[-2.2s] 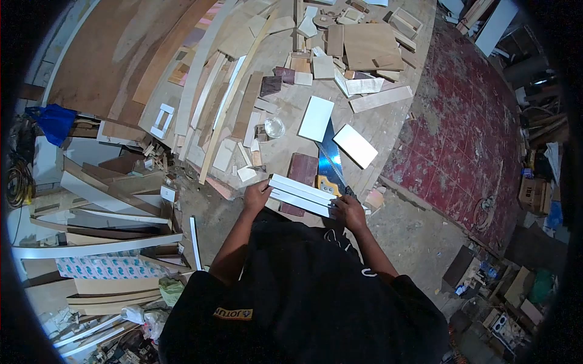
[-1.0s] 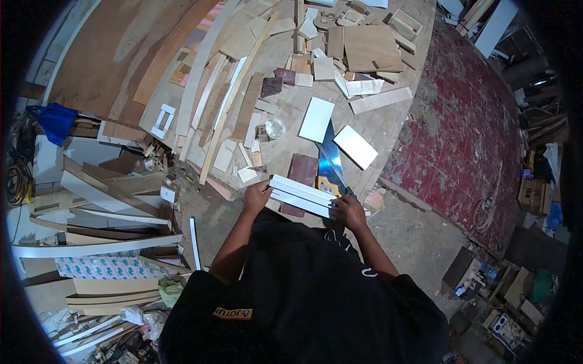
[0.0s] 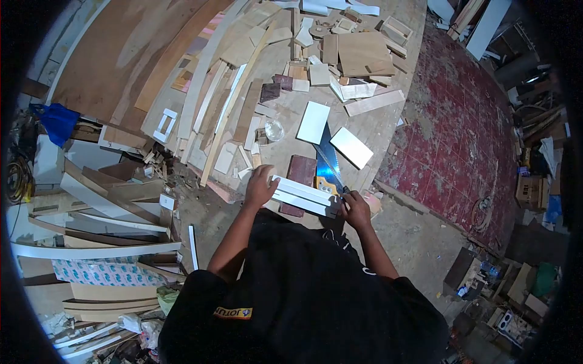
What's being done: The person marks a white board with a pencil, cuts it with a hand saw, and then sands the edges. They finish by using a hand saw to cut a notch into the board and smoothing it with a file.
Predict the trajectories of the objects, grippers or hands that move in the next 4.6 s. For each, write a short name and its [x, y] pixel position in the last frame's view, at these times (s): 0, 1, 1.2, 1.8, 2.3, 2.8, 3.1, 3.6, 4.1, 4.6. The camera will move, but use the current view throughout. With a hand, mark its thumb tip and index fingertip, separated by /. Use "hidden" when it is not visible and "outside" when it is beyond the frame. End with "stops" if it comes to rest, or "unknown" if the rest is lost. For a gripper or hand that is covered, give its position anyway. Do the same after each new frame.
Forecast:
narrow white strip: [304, 191] [310, 198] stops
dark pencil: [344, 202] [309, 217] [305, 217] [305, 218] [306, 217] [307, 215] stops
left hand: [278, 179]/[272, 165] [303, 186]/[311, 183] [297, 187]/[306, 195] [300, 192]/[310, 200] stops
right hand: [341, 203]/[343, 195] [306, 221]/[311, 215] [302, 219]/[308, 213] [302, 220]/[308, 214] [303, 219]/[310, 214] [303, 217]/[310, 212] [303, 216]/[309, 210] [305, 216]/[310, 211] [306, 213]/[311, 209] [308, 208]/[313, 207]

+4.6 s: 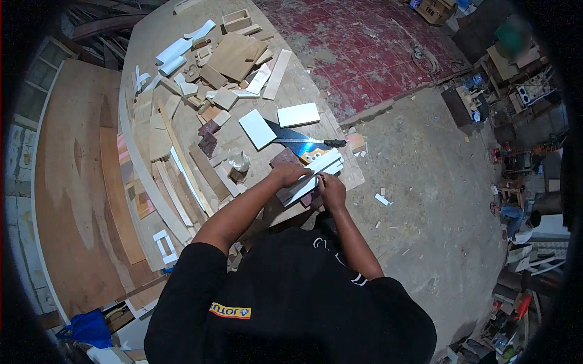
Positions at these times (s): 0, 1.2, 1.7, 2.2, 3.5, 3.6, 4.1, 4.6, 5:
long white board with pencil marks: [309, 180] [310, 180] [311, 180] [308, 178] [313, 176] [312, 176] [306, 194] [283, 221] [285, 209]
narrow white strip: [312, 167] [310, 172] [313, 168] [271, 185] [232, 205] stops
dark pencil: [322, 180] hidden [309, 211] [345, 202] hidden hidden hidden hidden hidden
left hand: [302, 177]/[309, 174] [294, 181]/[310, 171] [298, 182]/[311, 172] [265, 211]/[260, 194] [308, 199]/[287, 176] [311, 199]/[290, 174] [301, 219]/[282, 204] [285, 246]/[263, 236] [281, 235]/[262, 223]
right hand: [319, 178]/[320, 174] [268, 215]/[272, 213] [305, 215]/[305, 210] [342, 204]/[347, 204] [337, 178]/[319, 152] [338, 178]/[320, 153] [344, 164]/[332, 143] [358, 219]/[348, 221] [347, 223]/[348, 220]

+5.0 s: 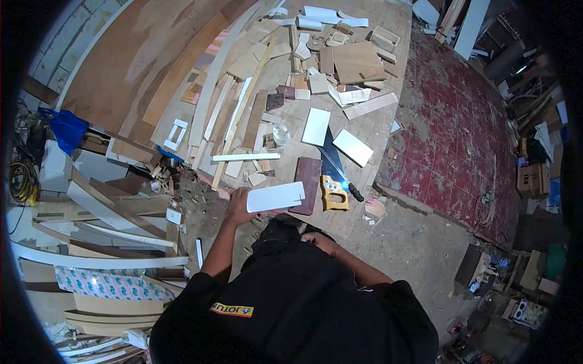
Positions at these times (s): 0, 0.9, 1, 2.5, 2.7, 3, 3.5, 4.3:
long white board with pencil marks: [275, 197] [239, 194] [242, 195] [255, 202] [259, 202] [256, 202] [254, 197] [292, 182]
dark pencil: hidden [309, 183] [305, 177] [306, 170] [306, 170] [309, 168] [319, 189] [336, 229]
hand saw with yellow handle: [332, 168] [332, 168] [332, 168] [332, 168] [332, 168] [332, 168] [333, 167] [321, 200]
maroon sanding block: [306, 184] [297, 174] [287, 167] [289, 158] stops
left hand: [254, 210]/[250, 189] [220, 204]/[218, 185] [222, 205]/[221, 186] [231, 207]/[233, 185] [235, 208]/[238, 186] [233, 208]/[236, 186] [232, 205]/[231, 183] [269, 187]/[277, 165]
right hand: [300, 250]/[303, 250] [293, 193]/[303, 182] [285, 191]/[299, 175] [318, 205]/[322, 196] [313, 201]/[317, 193] [302, 179]/[306, 175] [321, 195]/[336, 193] [327, 226]/[325, 235]

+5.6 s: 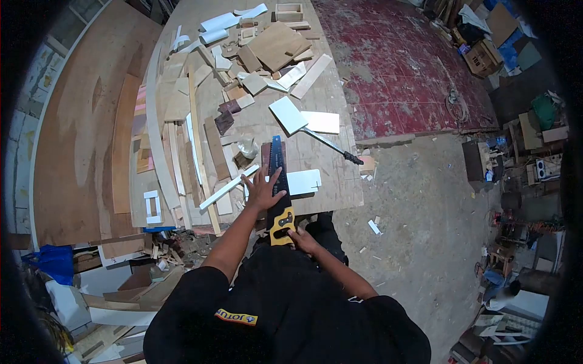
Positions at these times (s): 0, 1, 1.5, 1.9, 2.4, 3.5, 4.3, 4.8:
long white board with pencil marks: [295, 183] [294, 183] [294, 184] [294, 183] hidden [292, 183] [310, 176] [310, 177]
right hand: [288, 230]/[285, 232] [289, 230]/[284, 235] [295, 229]/[294, 231] [287, 238]/[287, 235] [286, 238]/[286, 235] [293, 180]/[293, 173] [289, 178]/[289, 172] [289, 182]/[289, 176]

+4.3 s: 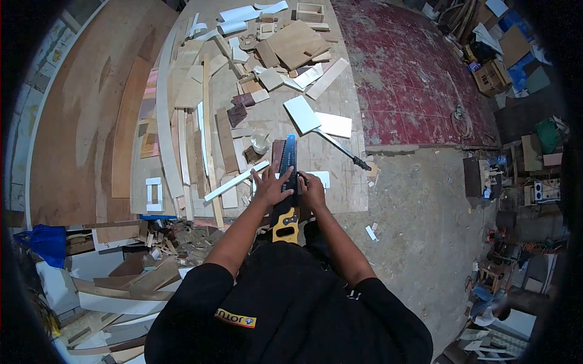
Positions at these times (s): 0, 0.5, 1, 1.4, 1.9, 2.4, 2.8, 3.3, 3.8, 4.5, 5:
long white board with pencil marks: [321, 177] [320, 178] [320, 178] [312, 180] [303, 183] [304, 184] [311, 183] [303, 183] stops
dark pencil: [303, 180] [303, 183] [303, 182] [304, 204] [309, 224] [305, 207] [329, 197] [369, 174] [336, 130] [300, 136] hidden
hand saw with yellow handle: [287, 190] [288, 190] [288, 191] [288, 191] [287, 190] [287, 189] [302, 185] [342, 164] [306, 139] stops
right hand: [300, 177]/[300, 171] [299, 181]/[300, 175] [299, 180]/[298, 173] [300, 201]/[300, 194] [307, 224]/[306, 219] [290, 227]/[299, 205] [313, 217]/[321, 201] [348, 191]/[360, 174] [327, 154]/[330, 128] [306, 151]/[295, 134] [328, 158]/[328, 145]

